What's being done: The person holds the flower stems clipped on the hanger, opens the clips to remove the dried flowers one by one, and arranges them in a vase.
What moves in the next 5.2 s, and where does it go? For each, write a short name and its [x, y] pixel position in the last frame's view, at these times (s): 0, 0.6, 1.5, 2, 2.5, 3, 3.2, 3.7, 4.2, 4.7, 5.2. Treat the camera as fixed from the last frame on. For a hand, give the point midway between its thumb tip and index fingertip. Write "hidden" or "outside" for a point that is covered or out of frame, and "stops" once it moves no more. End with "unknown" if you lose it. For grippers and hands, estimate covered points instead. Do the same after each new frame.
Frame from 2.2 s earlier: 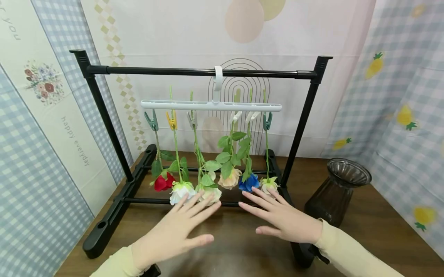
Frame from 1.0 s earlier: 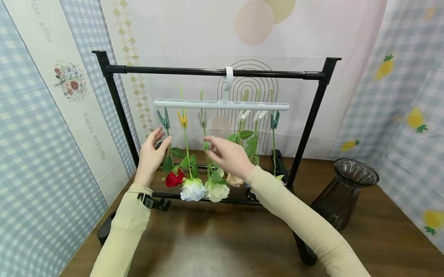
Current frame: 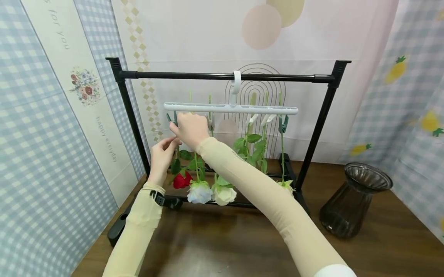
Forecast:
red rose: [182, 176] [184, 176] [187, 180] [186, 183] [182, 185] [177, 188] [173, 189] [168, 193] [168, 205] [179, 210] [200, 215]
left hand: [180, 136] [182, 138] [182, 142] [182, 144] [178, 149] [174, 149] [169, 151] [165, 154] [169, 162] [188, 167] [214, 172]
right hand: [179, 126] [175, 124] [175, 125] [175, 125] [172, 126] [171, 125] [175, 115] [177, 129] [190, 158] [207, 175] [219, 180]

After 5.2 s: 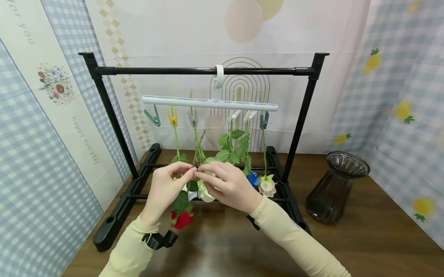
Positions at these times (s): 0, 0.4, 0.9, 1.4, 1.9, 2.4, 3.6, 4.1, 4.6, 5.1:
red rose: [182, 213] [195, 209] [207, 212] [221, 220] [233, 227] [251, 208] [409, 114] [384, 118] [370, 135] [372, 147]
left hand: [197, 169] [211, 170] [226, 174] [239, 179] [245, 178] [243, 155] [312, 186] [331, 185] stops
right hand: [201, 178] [211, 171] [226, 170] [237, 174] [253, 178] [272, 171] [353, 143] [356, 154] [350, 167] [351, 172]

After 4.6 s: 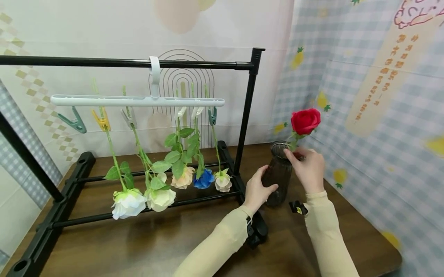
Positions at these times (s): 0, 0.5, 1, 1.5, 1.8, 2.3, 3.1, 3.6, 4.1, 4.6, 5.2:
red rose: [303, 126] [305, 137] [311, 156] [290, 149] [286, 150] stops
pale blue-white rose: [127, 195] [127, 195] [127, 195] [127, 195] [127, 195] [127, 195] [127, 195] [127, 195] [129, 194] [130, 192] [137, 191]
left hand: [275, 174] [275, 173] [274, 174] [274, 174] [274, 174] [267, 168] [189, 153] [111, 132] [109, 134] [117, 138] [118, 140]
right hand: [289, 154] [290, 158] [286, 157] [299, 159] [306, 161] [280, 151] [197, 140] [154, 127] [119, 118] [108, 120] [108, 118]

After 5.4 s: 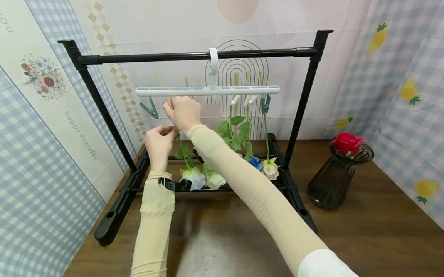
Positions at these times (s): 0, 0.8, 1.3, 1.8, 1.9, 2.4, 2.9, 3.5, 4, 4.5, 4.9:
pale blue-white rose: [191, 173] [188, 181] [187, 185] [184, 197] [183, 200] [181, 221] [178, 237] [185, 254] [192, 234] [221, 132] [258, 75]
white clip hanger: [210, 91] [210, 92] [208, 91] [198, 94] stops
yellow clothespin: [170, 103] [170, 103] [165, 102] [161, 113] stops
left hand: [178, 128] [176, 136] [177, 139] [173, 148] [172, 151] [178, 164] [182, 174] [189, 186] [177, 170] [186, 146] [219, 132]
right hand: [172, 107] [169, 108] [172, 106] [182, 133] [185, 138] [180, 163] [182, 172] [183, 177] [189, 177] [202, 173] [238, 156]

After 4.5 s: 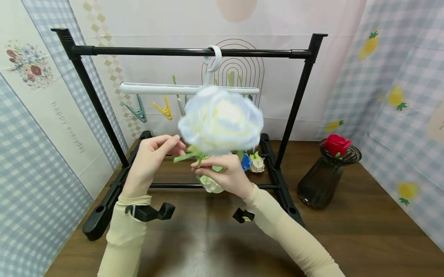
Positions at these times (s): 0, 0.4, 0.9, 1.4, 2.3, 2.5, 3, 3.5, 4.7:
pale blue-white rose: [218, 130] [256, 74] [348, 55] [404, 42] outside outside [418, 76] [388, 106] [353, 140]
left hand: [183, 142] [217, 129] [267, 147] [303, 169] [329, 174] stops
right hand: [199, 169] [235, 153] [298, 132] [336, 123] [369, 111] [367, 115] [359, 129] [349, 150] [349, 160]

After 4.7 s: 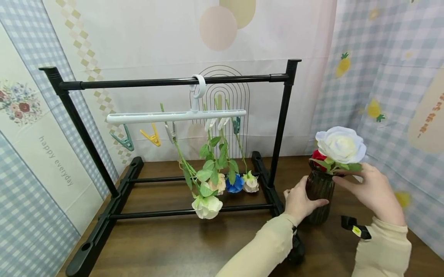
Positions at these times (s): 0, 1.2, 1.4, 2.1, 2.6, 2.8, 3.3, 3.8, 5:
pale blue-white rose: [339, 153] [305, 143] stops
cream-white rose: [205, 199] [205, 199] [205, 199] [205, 199] [201, 199] [201, 200] [200, 200] [204, 202] [199, 214]
white clip hanger: [185, 115] [185, 115] [185, 115] [185, 115] [187, 114] [187, 114] [188, 114] [192, 115] [196, 113]
left hand: [320, 187] [217, 152] [184, 155] [177, 150] [179, 147] [179, 147] [179, 146] [182, 149] [179, 158]
right hand: [337, 173] [263, 162] [231, 154] [182, 133] [174, 133] stops

